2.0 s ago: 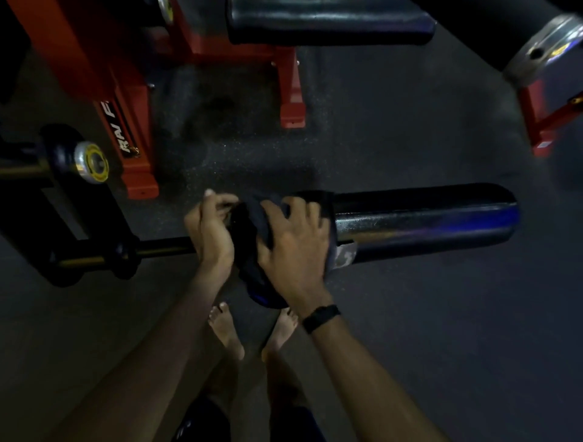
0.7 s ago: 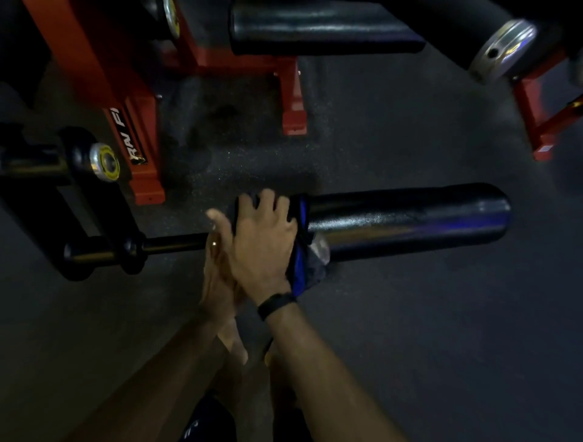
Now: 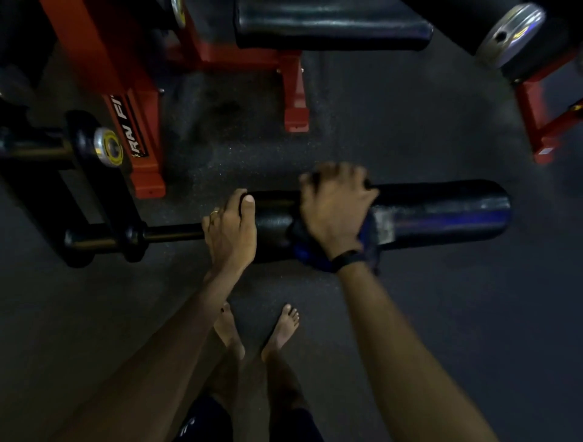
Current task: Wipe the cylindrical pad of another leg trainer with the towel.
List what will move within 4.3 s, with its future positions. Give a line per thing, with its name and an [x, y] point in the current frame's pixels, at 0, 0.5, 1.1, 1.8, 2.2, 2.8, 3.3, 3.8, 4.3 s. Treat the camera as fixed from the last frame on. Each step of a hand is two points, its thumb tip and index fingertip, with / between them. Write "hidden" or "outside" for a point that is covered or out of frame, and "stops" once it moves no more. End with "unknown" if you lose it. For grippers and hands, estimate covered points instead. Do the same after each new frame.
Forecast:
dark grey towel with blue trim: [335, 232] [388, 218] [387, 218] [366, 215] [349, 234] [245, 268] [402, 294] outside hidden
left hand: [244, 198]/[245, 189] [246, 203]/[244, 192] [242, 187]/[252, 200] [246, 207]/[244, 193] [234, 187]/[240, 181] [217, 267]/[222, 243] [470, 228]/[444, 245] outside unknown
right hand: [313, 175]/[325, 178] [370, 167]/[380, 177] [379, 168]/[390, 175] [337, 168]/[347, 172] [340, 219]/[347, 201] [234, 218]/[235, 211] [464, 228]/[459, 197] outside unknown

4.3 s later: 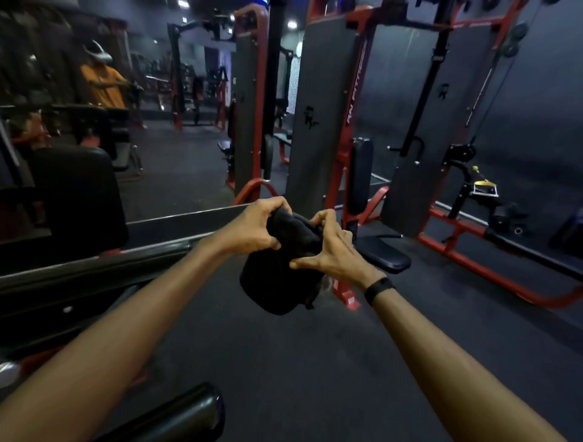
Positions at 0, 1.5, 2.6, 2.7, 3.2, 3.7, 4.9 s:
dark grey towel with blue trim: [281, 264] [153, 183] [115, 257] [114, 257] [124, 256] [105, 260] outside
left hand: [279, 247]/[289, 224] [141, 175]/[130, 173] [155, 254]/[135, 270] [152, 253]/[133, 270] [154, 253]/[137, 273] [151, 253]/[138, 275] [65, 291]/[47, 313]
right hand: [291, 263]/[312, 227] [157, 175]/[157, 165] [112, 259]/[75, 250] [118, 261]/[83, 253] [124, 261]/[92, 254] [108, 263]/[73, 257] outside

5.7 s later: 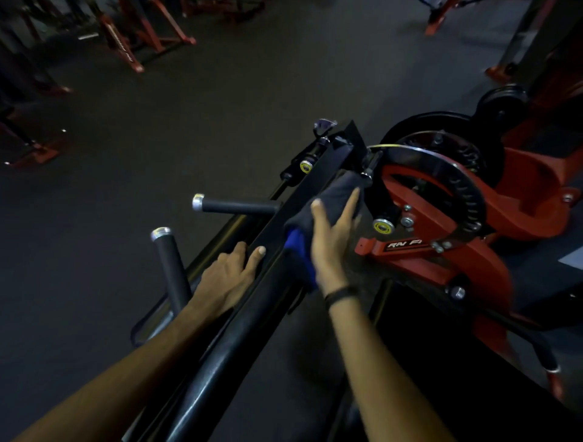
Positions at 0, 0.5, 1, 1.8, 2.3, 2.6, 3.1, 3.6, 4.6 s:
dark grey towel with blue trim: [323, 223] [305, 257] [302, 282] [320, 260] [287, 317] [260, 365] outside outside [234, 433]
left hand: [261, 248]/[248, 262] [261, 248]/[250, 261] [258, 247]/[250, 255] [260, 245]/[253, 257] [262, 248]/[259, 242] [251, 269]/[266, 255] [255, 274]/[270, 259] [253, 272]/[264, 262] [255, 277]/[263, 258]
right hand: [315, 198]/[355, 189] [297, 226]/[346, 214] [299, 252]/[342, 242] [327, 232]/[352, 225] unknown

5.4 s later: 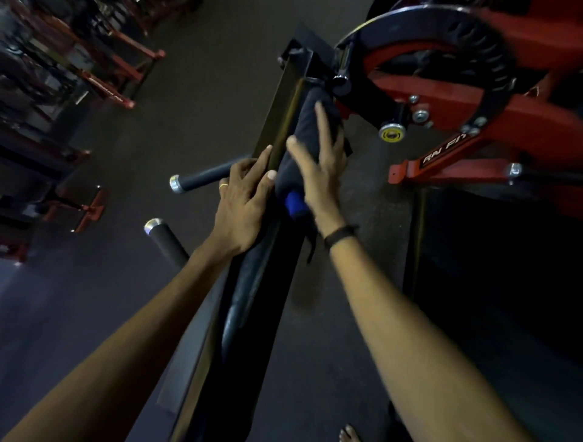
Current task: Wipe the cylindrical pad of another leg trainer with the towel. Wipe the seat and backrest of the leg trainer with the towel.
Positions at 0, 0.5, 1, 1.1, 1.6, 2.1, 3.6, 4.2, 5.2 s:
dark grey towel with blue trim: [308, 155] [303, 151] [310, 125] [313, 109] [286, 201] [225, 356] outside outside [476, 198]
left hand: [269, 171]/[268, 144] [256, 168]/[267, 145] [227, 156]/[213, 131] [226, 157]/[212, 134] [148, 208]/[167, 175] [113, 346]/[165, 308] outside/[260, 384] [457, 215]/[460, 226] [425, 214]/[411, 203]
right hand: [290, 136]/[319, 105] [277, 132]/[307, 97] [273, 126]/[273, 108] [280, 108]/[282, 96] [245, 208]/[244, 212] [193, 347]/[195, 342] outside outside [450, 182]/[469, 173]

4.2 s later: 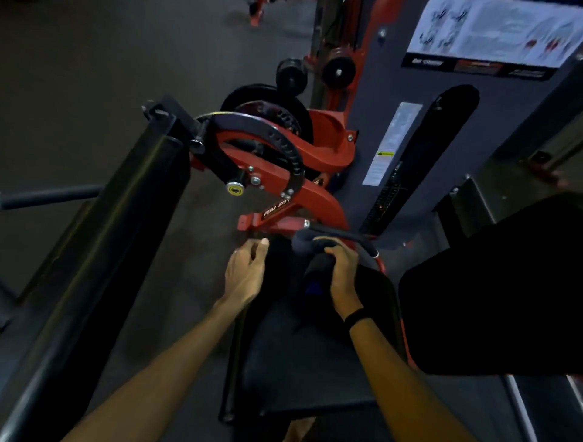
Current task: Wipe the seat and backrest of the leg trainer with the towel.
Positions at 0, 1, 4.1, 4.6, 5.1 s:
dark grey towel with blue trim: [319, 262] [287, 240] hidden [256, 255] [248, 317]
left hand: [263, 240]/[266, 248] [255, 249]/[247, 242] unknown
right hand: [326, 250]/[314, 243] [272, 228]/[284, 224] unknown

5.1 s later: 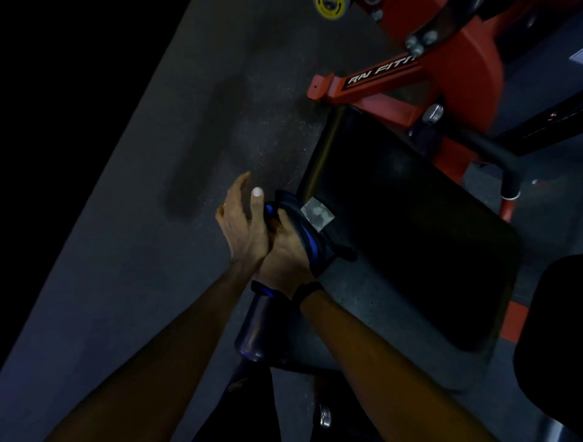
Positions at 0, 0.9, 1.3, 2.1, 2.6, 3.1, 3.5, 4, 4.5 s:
dark grey towel with blue trim: [293, 239] [295, 331] [334, 265] [373, 276] [351, 257] [374, 245] [351, 233] [356, 219] [373, 188]
left hand: [249, 187]/[244, 177] [242, 239]/[247, 227] [281, 255]/[275, 238] [279, 254]/[273, 238] [309, 186]/[303, 197] [310, 181]/[305, 197] [299, 184]/[296, 187] [317, 145]/[308, 143] [338, 134]/[320, 130]
right hand: [266, 254]/[273, 220] [260, 363]/[261, 335] [301, 257]/[321, 224] [356, 246]/[378, 237] [324, 251]/[337, 229] [351, 239]/[365, 217] [318, 233]/[328, 199] [328, 219]/[336, 184] [349, 182]/[366, 157]

